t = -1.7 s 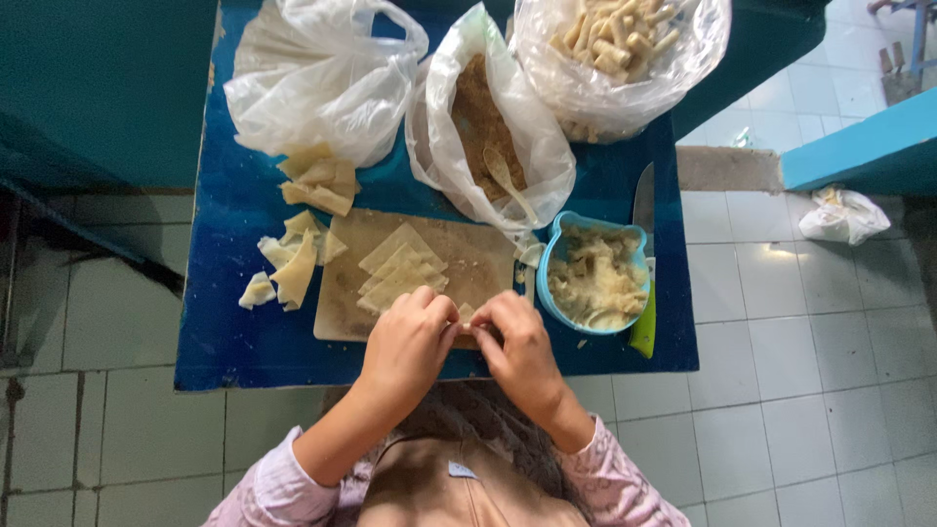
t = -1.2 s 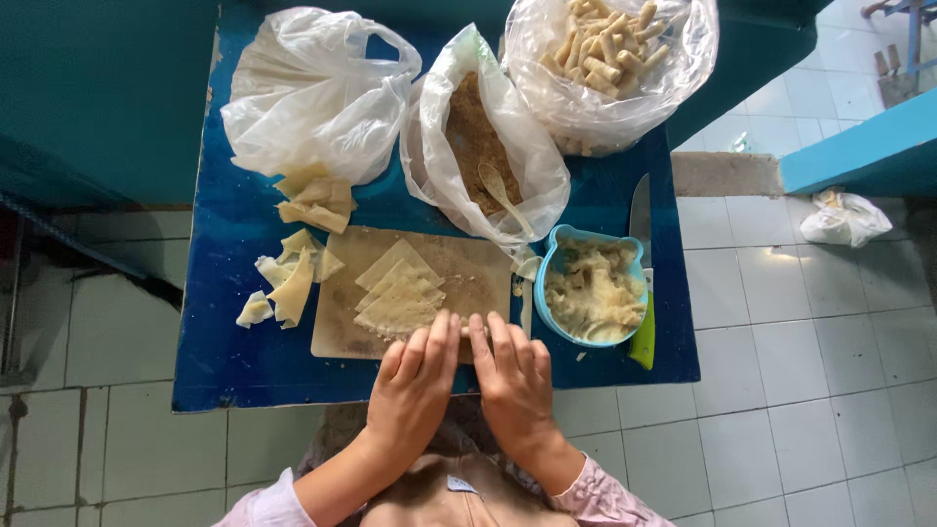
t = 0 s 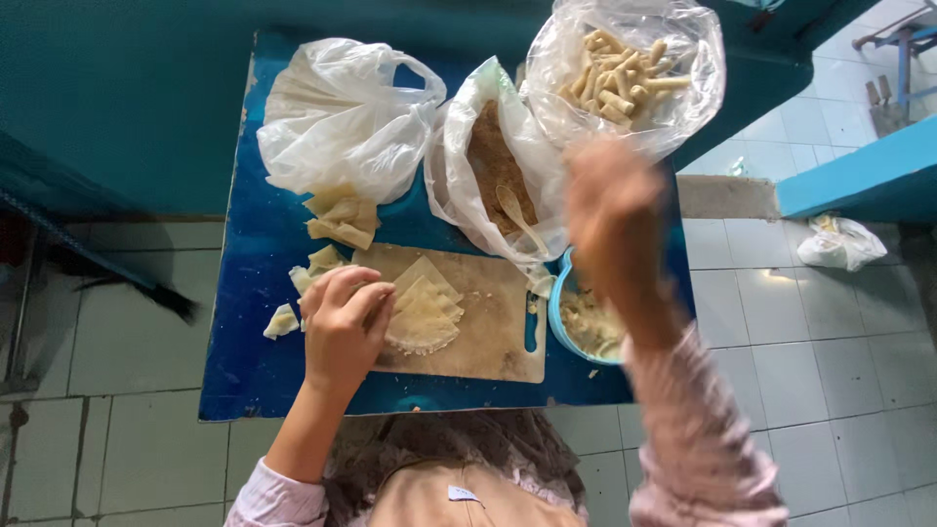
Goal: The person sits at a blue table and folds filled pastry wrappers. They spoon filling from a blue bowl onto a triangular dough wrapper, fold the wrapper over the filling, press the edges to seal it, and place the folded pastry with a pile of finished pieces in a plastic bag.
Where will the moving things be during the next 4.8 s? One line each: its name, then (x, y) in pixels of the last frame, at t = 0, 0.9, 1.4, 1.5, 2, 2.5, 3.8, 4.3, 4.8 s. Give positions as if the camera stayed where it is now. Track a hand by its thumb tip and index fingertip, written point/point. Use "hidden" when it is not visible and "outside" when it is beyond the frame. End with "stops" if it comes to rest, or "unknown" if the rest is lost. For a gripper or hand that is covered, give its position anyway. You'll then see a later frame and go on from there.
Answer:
translucent plastic spoon: (514, 209) (514, 209) (511, 213) (512, 210) (506, 185) (520, 254) (494, 172) stops
triangular dough wrapper: (423, 324) (471, 341) stops
left hand: (392, 297)/(387, 289) (393, 305)/(389, 296) (380, 345)/(389, 305) (400, 345)/(402, 318) (449, 350)/(440, 344) (443, 349)/(438, 328) (466, 355)/(458, 334) (464, 361)/(463, 350) (466, 363)/(471, 345)
right hand: (584, 172)/(580, 160) (506, 370)/(497, 345) (520, 239)/(526, 229) (527, 237)/(531, 222) (531, 180)/(526, 182) (568, 255)/(559, 252) (506, 298)/(508, 280) (499, 346)/(498, 333) (485, 355)/(487, 345)

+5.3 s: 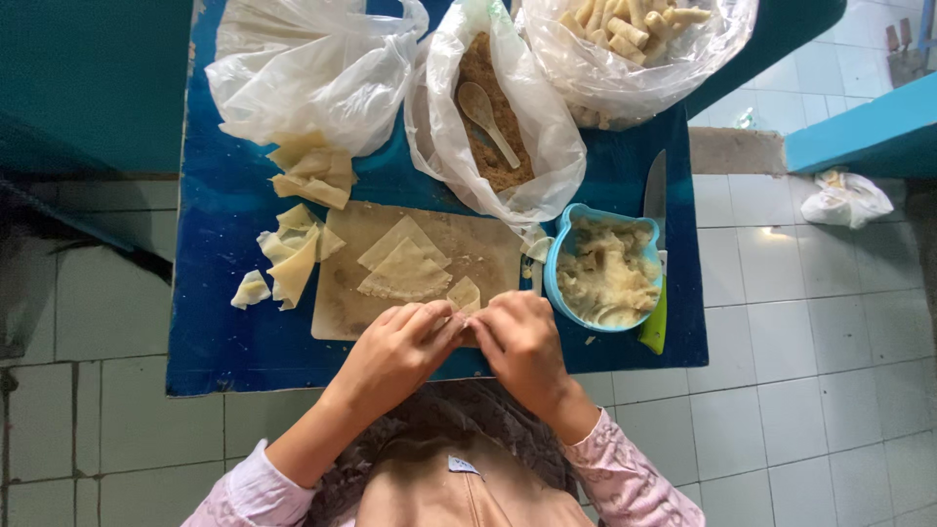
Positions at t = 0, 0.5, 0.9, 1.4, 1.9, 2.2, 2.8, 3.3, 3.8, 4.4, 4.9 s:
triangular dough wrapper: (407, 269) (407, 269) (407, 269) (407, 269) (407, 269) (407, 269) (407, 269) (407, 269) (407, 269) (424, 279) (455, 297)
left hand: (448, 346)/(460, 315) (453, 323)/(450, 312) (447, 326)/(447, 315) (436, 328)/(447, 303) (454, 317)/(447, 317) (447, 340)/(451, 326) (443, 319)/(468, 266) (356, 249)/(350, 206) (387, 248)/(376, 244) (384, 247)/(375, 240) (414, 283)/(400, 271)
right hand: (476, 323)/(480, 317) (472, 321)/(477, 314) (473, 319)/(472, 312) (475, 318)/(472, 302) (475, 326)/(471, 319) (468, 336)/(470, 323) (500, 318)/(494, 271) (466, 296)/(470, 292) (662, 17)/(660, 10) (462, 324)/(459, 311) (520, 187)/(518, 183)

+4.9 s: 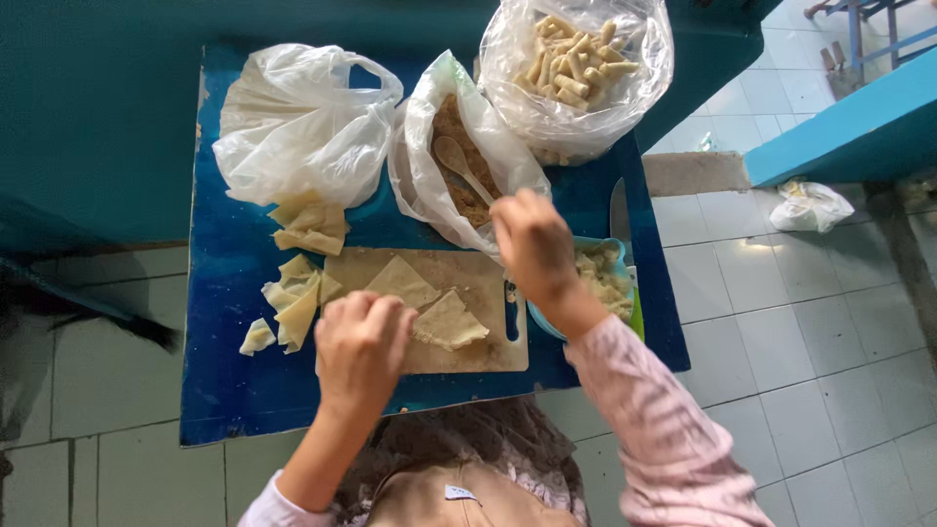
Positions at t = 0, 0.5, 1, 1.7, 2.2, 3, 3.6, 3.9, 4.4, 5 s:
translucent plastic spoon: (461, 167) (452, 167) (447, 156) (490, 210) (469, 341) (467, 182) stops
left hand: (409, 318)/(396, 308) (431, 335)/(417, 338) (420, 340)/(414, 313) (416, 343)/(406, 314) (428, 349)/(417, 314) (440, 348)/(434, 324) (442, 351)/(433, 322) (437, 363)/(440, 342) (438, 351)/(436, 324) (426, 378)/(441, 342)
right hand: (499, 221)/(497, 218) (480, 188)/(482, 179) (471, 155)/(469, 155) (535, 218)/(535, 218) (505, 370)/(507, 359) (474, 280)/(474, 267) (463, 341)/(464, 323) (465, 353)/(459, 342) stops

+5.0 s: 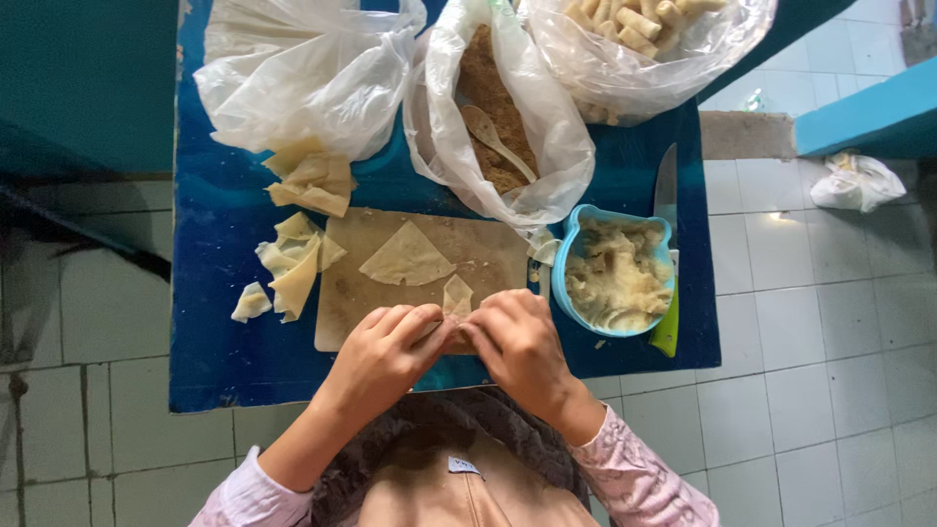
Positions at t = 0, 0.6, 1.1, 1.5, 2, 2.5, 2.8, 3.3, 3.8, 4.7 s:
triangular dough wrapper: (457, 303) (458, 298) (458, 298) (455, 293) (456, 291) (455, 289) (452, 321) (455, 320) (446, 301) hidden
left hand: (433, 352)/(451, 316) (450, 322)/(444, 316) (448, 321)/(442, 310) (435, 335)/(452, 300) (447, 304)/(444, 297) (435, 311)/(444, 295) (439, 341)/(438, 329) (439, 347)/(447, 299) (396, 253)/(389, 215) (375, 230)/(372, 225)
right hand: (471, 332)/(473, 320) (466, 337)/(464, 316) (468, 326)/(468, 313) (464, 314)/(467, 307) (465, 318)/(466, 306) (463, 311)/(463, 293) (459, 339)/(459, 322) (465, 337)/(461, 304) (462, 315)/(456, 281) (454, 294)/(437, 269)

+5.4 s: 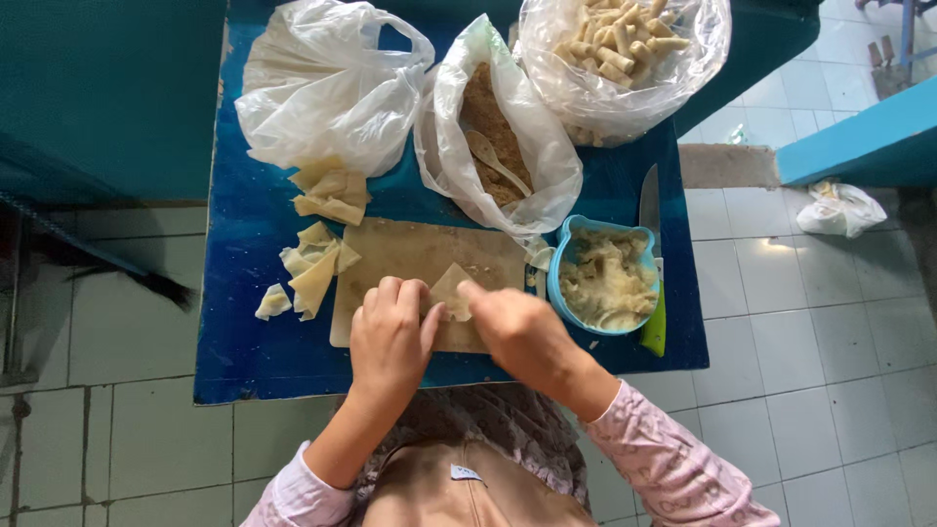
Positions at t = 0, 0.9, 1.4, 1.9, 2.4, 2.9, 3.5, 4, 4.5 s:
translucent plastic spoon: (493, 161) (490, 154) (495, 147) (504, 145) (480, 274) (456, 298) (518, 160) (486, 152) (486, 152)
left hand: (439, 307)/(423, 295) (421, 297)/(419, 277) (421, 296)/(420, 271) (419, 296)/(418, 271) (412, 291)/(406, 263) (408, 293)/(396, 260) (422, 295)/(411, 255) (422, 303)/(412, 285) (432, 310)/(432, 293)
right hand: (484, 316)/(466, 286) (503, 172)/(516, 179) (515, 156)/(518, 155) (536, 150)/(530, 154) (524, 282)/(514, 279) (482, 348)/(470, 320) (548, 211)/(549, 174) (454, 293)/(465, 291) (464, 282)/(462, 272)

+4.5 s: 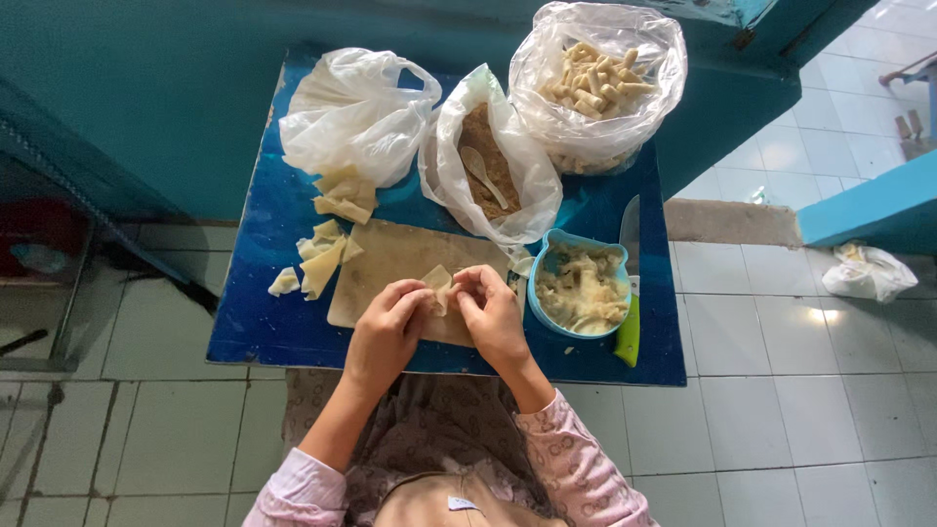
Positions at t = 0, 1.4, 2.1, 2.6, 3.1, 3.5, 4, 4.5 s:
left hand: (424, 310)/(425, 293) (423, 319)/(429, 308) (430, 309)/(431, 301) (423, 316)/(425, 302) (430, 303)/(421, 298) (420, 312)/(421, 302) (434, 290)/(432, 289) (436, 278)/(428, 275)
right hand: (459, 291)/(457, 281) (448, 309)/(450, 305) (448, 305)/(452, 303) (445, 309)/(443, 300) (448, 307)/(458, 305) (447, 310)/(448, 303) (452, 297)/(447, 289) (440, 312)/(441, 305)

